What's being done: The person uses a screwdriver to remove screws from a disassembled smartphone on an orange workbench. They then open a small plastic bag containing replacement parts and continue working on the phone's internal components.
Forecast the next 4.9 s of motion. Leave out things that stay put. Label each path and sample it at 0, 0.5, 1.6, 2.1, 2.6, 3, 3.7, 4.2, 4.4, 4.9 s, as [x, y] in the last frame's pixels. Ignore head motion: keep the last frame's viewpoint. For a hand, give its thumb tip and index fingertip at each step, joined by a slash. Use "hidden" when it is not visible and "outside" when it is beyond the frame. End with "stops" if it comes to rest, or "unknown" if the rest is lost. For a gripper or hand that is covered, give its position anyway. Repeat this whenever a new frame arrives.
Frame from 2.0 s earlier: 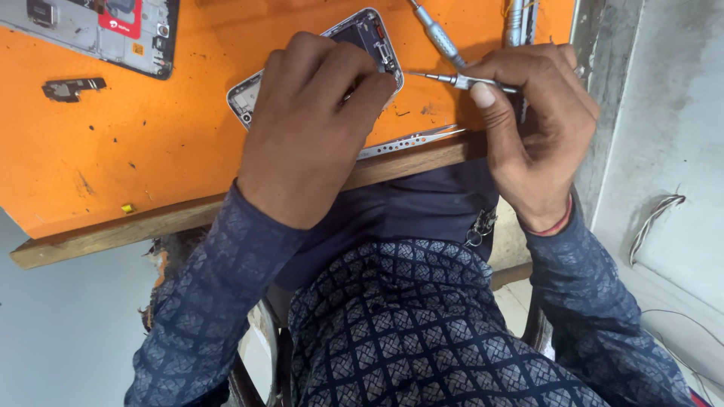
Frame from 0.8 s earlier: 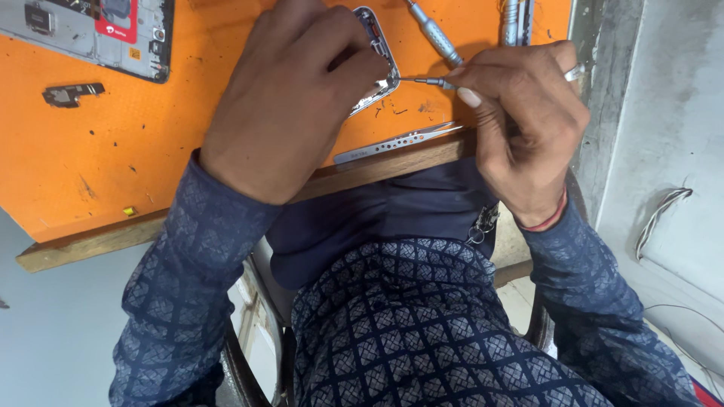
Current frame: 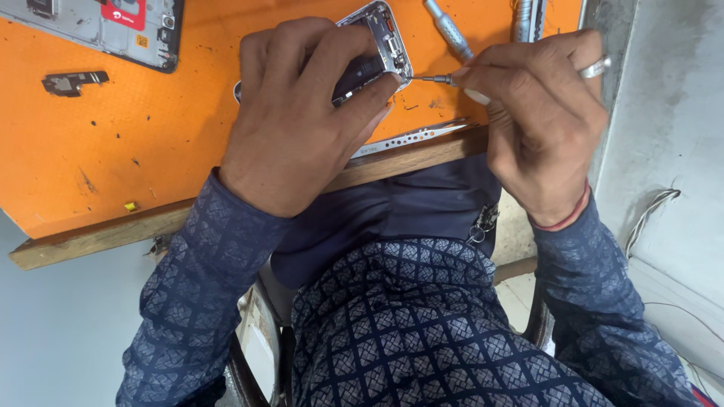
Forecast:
opened white smartphone: [333, 66] [335, 69] [353, 97] [356, 97] [347, 91] [346, 100] [339, 91] [338, 81] stops
gray screwdriver with red cap: [459, 80] [463, 81] [467, 108] [464, 110] [475, 98] [497, 72] [501, 79] [533, 81] [525, 91] [524, 93]
left hand: [372, 111]/[384, 87] [360, 119]/[358, 59] [338, 153]/[383, 130] [354, 164]/[406, 159] [312, 165]/[356, 144] [346, 170]/[316, 120] [303, 177]/[249, 97] [292, 156]/[245, 85] [296, 155]/[243, 76] [303, 156]/[250, 55]
right hand: [502, 90]/[473, 86] [490, 82]/[481, 86] [425, 141]/[448, 79] [426, 141]/[445, 84] [446, 109]/[461, 79] [491, 80]/[492, 63] [501, 77]/[508, 71] [517, 89]/[598, 62] [515, 97]/[600, 67] [519, 98]/[604, 62]

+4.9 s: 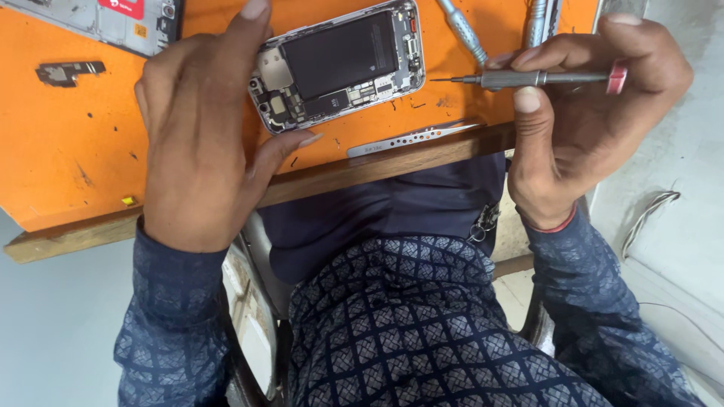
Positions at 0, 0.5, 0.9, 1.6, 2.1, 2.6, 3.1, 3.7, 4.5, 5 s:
opened white smartphone: [337, 66] [342, 76] [342, 70] [346, 67] [337, 70] [334, 67] [331, 64] [330, 93] [326, 140] [310, 217]
gray screwdriver with red cap: [532, 79] [514, 69] [516, 66] [509, 71] [452, 118] [445, 116] [485, 91] outside outside outside
left hand: [302, 141]/[249, 28] [319, 133]/[278, 21] [306, 140]/[272, 30] [319, 129]/[277, 22] [309, 129]/[271, 23] [312, 128]/[273, 23] [310, 127]/[267, 8] [323, 153]/[260, 20] [310, 151]/[242, 50] [221, 26]/outside
right hand: [526, 85]/[617, 45] [508, 75]/[604, 20] [511, 76]/[609, 27] [504, 81]/[592, 31] [455, 105]/[504, 84] [453, 104]/[489, 82] [482, 86]/[571, 51] outside unknown

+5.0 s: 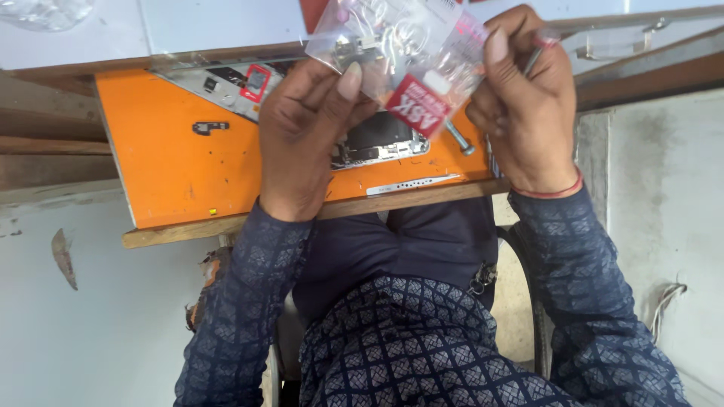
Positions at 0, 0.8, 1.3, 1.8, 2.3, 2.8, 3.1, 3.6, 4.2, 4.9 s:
opened white smartphone: [377, 139] [377, 139] [377, 139] [377, 139] [377, 139] [377, 139] [377, 139] [377, 139] [377, 139] [376, 116]
gray screwdriver with red cap: [533, 59] [531, 106] [517, 116] [510, 113] [533, 109] [541, 106] [534, 114] [548, 93] [501, 100] [457, 138]
clear parts bag with red label: [398, 57] [426, 109] [397, 130] [410, 135] [423, 117] [429, 118] [423, 114] [301, 77] hidden hidden
left hand: [348, 76]/[360, 62] [386, 131]/[387, 93] [362, 106]/[368, 62] [361, 106]/[347, 49] [366, 115]/[352, 89] [363, 119]/[352, 93] [367, 116]/[357, 98] [262, 65]/[254, 63] [239, 89]/[232, 77] [361, 170]/[356, 109]
right hand: [497, 39]/[483, 52] [475, 99]/[491, 98] [456, 116]/[465, 110] [454, 113]/[460, 110] [485, 95]/[497, 99] [499, 97]/[510, 96] [489, 89]/[501, 111] [537, 79]/[496, 99] [478, 110]/[494, 95] [450, 143]/[488, 106]

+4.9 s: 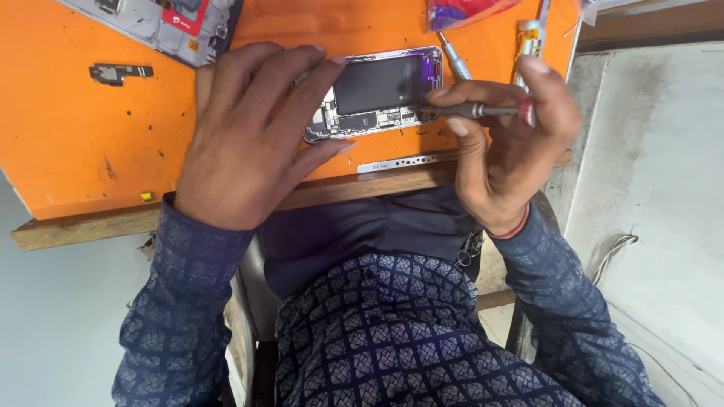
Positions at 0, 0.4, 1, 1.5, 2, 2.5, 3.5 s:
gray screwdriver with red cap: [475, 111] [460, 116] [436, 117] [424, 124] [517, 86] [469, 80] [452, 117]
left hand: [340, 149]/[332, 62] [339, 149]/[331, 58] [335, 151]/[324, 67] [333, 153]/[319, 70] [338, 153]/[325, 67] [321, 155]/[317, 62] [330, 154]/[311, 69]
right hand: [460, 111]/[532, 70] [448, 114]/[501, 75] [415, 124]/[458, 84] [441, 122]/[436, 106] [500, 95]/[535, 87] [469, 104]/[482, 101] [461, 108]/[481, 81]

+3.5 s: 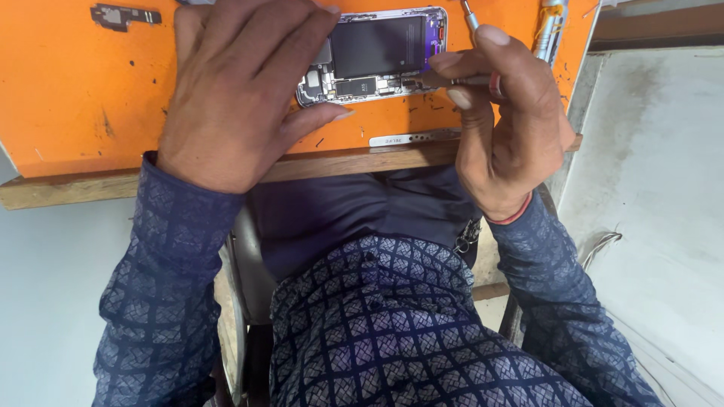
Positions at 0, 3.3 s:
gray screwdriver with red cap: [457, 80] [480, 50]
right hand: [466, 75]/[490, 38] [502, 57]/[520, 48]

